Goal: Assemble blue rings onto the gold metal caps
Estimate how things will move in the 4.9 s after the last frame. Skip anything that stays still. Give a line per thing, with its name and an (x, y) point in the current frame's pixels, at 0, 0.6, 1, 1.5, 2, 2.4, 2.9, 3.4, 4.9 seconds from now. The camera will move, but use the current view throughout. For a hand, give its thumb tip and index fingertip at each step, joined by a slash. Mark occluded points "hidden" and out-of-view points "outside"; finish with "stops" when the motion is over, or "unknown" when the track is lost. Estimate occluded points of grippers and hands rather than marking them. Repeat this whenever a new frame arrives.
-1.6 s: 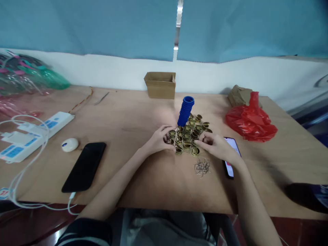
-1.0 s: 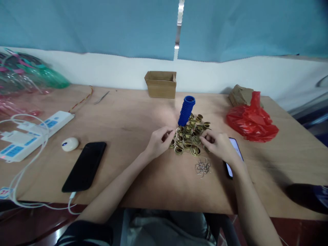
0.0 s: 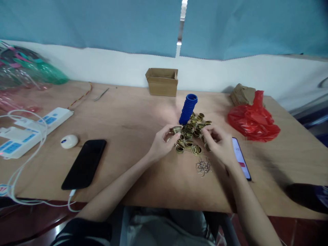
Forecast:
gold metal cap: (176, 130) (173, 129) (170, 127) (175, 129) (178, 134) (182, 135) (182, 137) (183, 136) (177, 129)
blue plastic ring: (192, 97) (192, 97) (192, 98) (183, 120) (179, 133) (182, 135) (183, 134) (183, 135) (175, 130)
left hand: (180, 134)/(182, 128) (179, 134)/(175, 124) (177, 129)/(173, 122) (183, 136)/(180, 123) (184, 141)/(183, 125) (181, 138)/(186, 129) (181, 137)/(184, 129) (184, 142)/(184, 129) (181, 137)/(177, 123)
right hand: (203, 131)/(202, 134) (204, 122)/(201, 120) (189, 98)/(189, 94) (186, 125)/(183, 113) (181, 140)/(179, 125) (183, 142)/(183, 124) (189, 137)/(186, 134) (190, 137)/(188, 139) (200, 132)/(197, 134)

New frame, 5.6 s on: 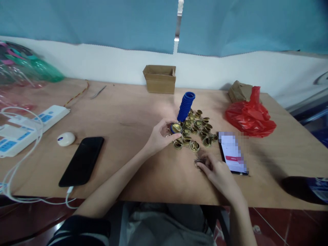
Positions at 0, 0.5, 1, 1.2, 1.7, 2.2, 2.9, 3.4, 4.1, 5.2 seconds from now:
gold metal cap: (176, 128) (177, 129) (181, 134) (182, 134) (181, 133) (180, 136) (182, 141) (183, 140) (184, 139) (180, 140)
blue plastic ring: (175, 128) (176, 130) (179, 134) (181, 134) (180, 133) (182, 136) (185, 141) (186, 145) (182, 139) (184, 140)
thin silver wire ring: (198, 162) (199, 159) (196, 143) (191, 141) (188, 137) (189, 140) (189, 142) hidden hidden hidden
left hand: (181, 135)/(177, 124) (181, 136)/(178, 125) (185, 144)/(182, 127) (185, 145)/(181, 126) (185, 144)/(181, 127) (187, 146)/(184, 131) (187, 146)/(190, 135) (181, 146)/(192, 137) (184, 142)/(187, 132) (189, 147)/(187, 133)
right hand: (198, 162)/(200, 159) (200, 160)/(204, 166) (197, 143)/(205, 146) (189, 138)/(197, 140) (191, 134)/(191, 133) (190, 139)/(191, 143) (188, 141)/(192, 145) (187, 145)/(192, 149) (187, 134)/(188, 142) (185, 137)/(190, 134)

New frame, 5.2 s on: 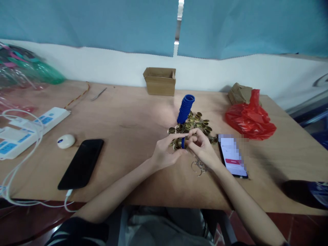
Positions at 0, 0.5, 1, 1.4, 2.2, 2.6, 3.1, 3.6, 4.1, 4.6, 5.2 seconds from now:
gold metal cap: (179, 143) (173, 134) (177, 138) (179, 138) (175, 134) (170, 130) (174, 135) stops
blue plastic ring: (183, 143) (175, 132) (179, 140) (182, 138) (174, 130) (175, 129) (176, 133) (177, 135) stops
left hand: (188, 150)/(187, 136) (180, 137)/(176, 122) (184, 143)/(183, 131) (186, 144)/(182, 132) (172, 130)/(174, 126) (175, 132)/(172, 125) (181, 139)/(173, 124) (183, 141)/(180, 130) stops
right hand: (184, 140)/(189, 137) (194, 132)/(196, 134) (184, 138)/(187, 135) (187, 134)/(187, 135) (192, 130)/(193, 133) stops

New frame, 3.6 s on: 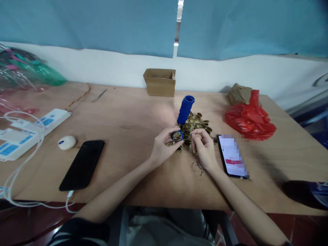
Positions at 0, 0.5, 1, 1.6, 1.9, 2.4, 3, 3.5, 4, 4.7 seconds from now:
left hand: (183, 142)/(180, 131) (182, 141)/(178, 130) (183, 141)/(179, 130) (183, 141)/(179, 131) (182, 140)/(177, 130) (178, 136)/(177, 131) (181, 139)/(177, 130) (183, 141)/(176, 129) (183, 142)/(177, 131) (180, 137)/(179, 130)

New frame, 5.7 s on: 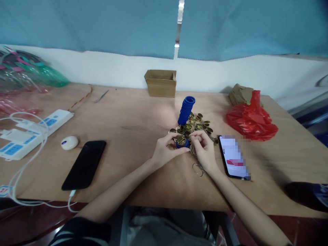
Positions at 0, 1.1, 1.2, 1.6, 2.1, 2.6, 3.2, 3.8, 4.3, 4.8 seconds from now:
left hand: (188, 149)/(181, 137) (188, 149)/(182, 138) (187, 149)/(183, 138) (183, 144)/(183, 132) (184, 146)/(183, 134) (185, 146)/(183, 136) (185, 146)/(182, 135) (185, 146)/(182, 136) (184, 145)/(181, 135) (187, 148)/(181, 136)

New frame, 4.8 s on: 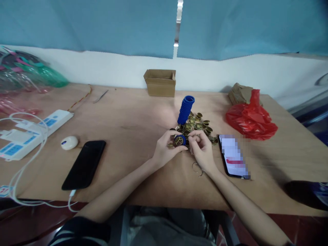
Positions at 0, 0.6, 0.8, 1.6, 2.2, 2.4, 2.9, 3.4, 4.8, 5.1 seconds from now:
gold metal cap: (178, 141) (177, 137) (176, 138) (175, 140) (175, 139) (175, 138) (175, 138) (175, 135) stops
blue plastic ring: (181, 140) (177, 137) (180, 138) (179, 138) (179, 137) (178, 136) stops
left hand: (187, 147)/(180, 135) (182, 143)/(179, 132) (182, 142)/(179, 132) (185, 144)/(178, 133) (181, 140)/(182, 131) (181, 141)/(180, 128) (182, 142)/(177, 128) (182, 140)/(177, 128) (181, 139)/(175, 129) (182, 141)/(173, 132)

